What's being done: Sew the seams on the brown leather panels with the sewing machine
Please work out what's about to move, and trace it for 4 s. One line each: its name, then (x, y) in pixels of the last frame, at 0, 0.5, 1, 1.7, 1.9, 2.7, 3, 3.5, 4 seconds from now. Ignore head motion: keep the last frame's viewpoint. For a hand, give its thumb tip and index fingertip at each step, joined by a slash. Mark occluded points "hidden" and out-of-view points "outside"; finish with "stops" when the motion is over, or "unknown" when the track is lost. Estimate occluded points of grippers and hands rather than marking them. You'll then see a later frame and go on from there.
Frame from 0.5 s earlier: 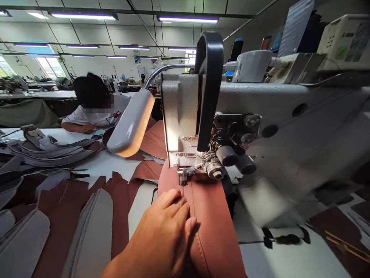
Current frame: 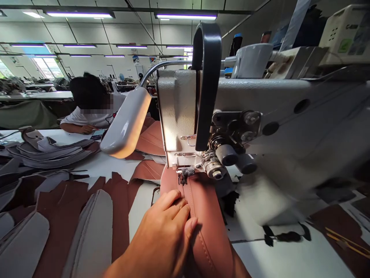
brown leather panel: (201, 208) (197, 200) (195, 194) (189, 187) (187, 186) (175, 180) (170, 177) (165, 166) (166, 164)
left hand: (193, 218)/(191, 232) (190, 217)/(191, 231) (191, 221)/(192, 236) (189, 216)/(197, 210) (189, 213)/(198, 206) (173, 210)/(185, 202) (172, 205)/(184, 196) (171, 187)/(180, 186) (172, 186)/(179, 187)

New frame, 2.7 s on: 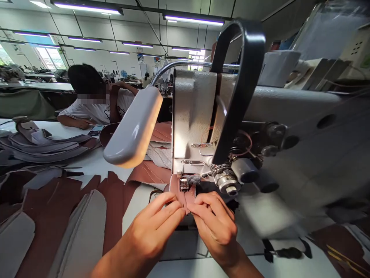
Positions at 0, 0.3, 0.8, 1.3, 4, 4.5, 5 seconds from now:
brown leather panel: (184, 193) (179, 190) (172, 177) (171, 172) (161, 133) stops
brown leather panel: hidden hidden hidden hidden hidden (196, 244) (188, 226)
left hand: (175, 222)/(188, 213) (174, 216)/(187, 207) (173, 196)/(183, 195) (174, 194)/(181, 195) unknown
right hand: (198, 207)/(189, 207) (195, 204)/(187, 202) (189, 200)/(195, 187) (185, 205)/(189, 186) unknown

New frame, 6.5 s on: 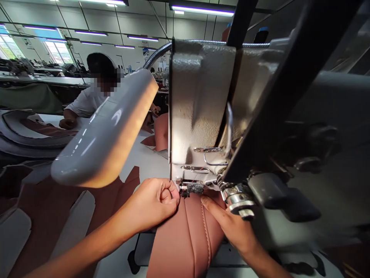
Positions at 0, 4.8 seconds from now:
brown leather panel: (186, 236) (206, 243)
left hand: (175, 203)/(160, 209) outside/(193, 264)

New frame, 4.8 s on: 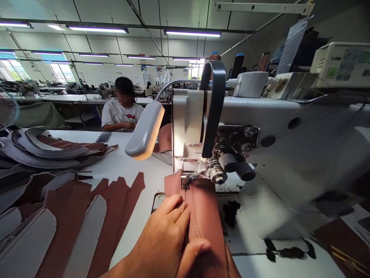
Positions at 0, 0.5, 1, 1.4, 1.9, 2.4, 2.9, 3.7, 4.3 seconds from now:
brown leather panel: (201, 212) (198, 201) (194, 194) (190, 190) (188, 184) (186, 183) (178, 177) (176, 176) (175, 176)
left hand: (206, 237)/(193, 230) (205, 235)/(197, 217) (199, 229)/(196, 227) (194, 227)/(195, 227) (190, 216)/(199, 201) (176, 202)/(187, 201) (175, 195)/(185, 191) (174, 187)/(183, 188) (175, 189)/(183, 191)

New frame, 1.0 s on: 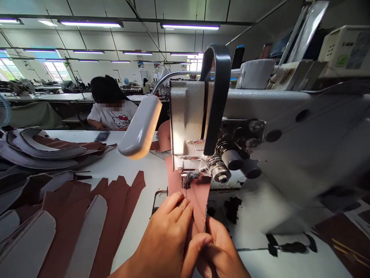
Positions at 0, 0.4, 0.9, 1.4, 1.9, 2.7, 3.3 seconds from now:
brown leather panel: (195, 193) (192, 190) (188, 183) (186, 181) (178, 176) (176, 174) (175, 175)
left hand: (201, 230)/(198, 226) (196, 227)/(197, 227) (192, 215)/(200, 199) (177, 202)/(188, 200) (176, 194)/(186, 189) (174, 186)/(183, 186) (176, 188)/(183, 190)
right hand: (194, 232)/(188, 214) (194, 226)/(180, 210) (194, 213)/(188, 197) (195, 196)/(189, 199) (191, 192)/(196, 182) (190, 190)/(190, 183) (190, 194)/(192, 185)

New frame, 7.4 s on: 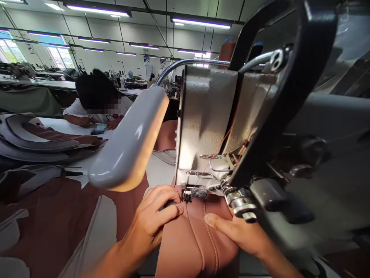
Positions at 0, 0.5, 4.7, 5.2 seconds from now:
brown leather panel: (194, 238) (192, 238) (216, 262) (211, 253)
left hand: (173, 211)/(180, 215) (174, 209)/(182, 212) (197, 265)/(196, 275) (197, 265)/(196, 275)

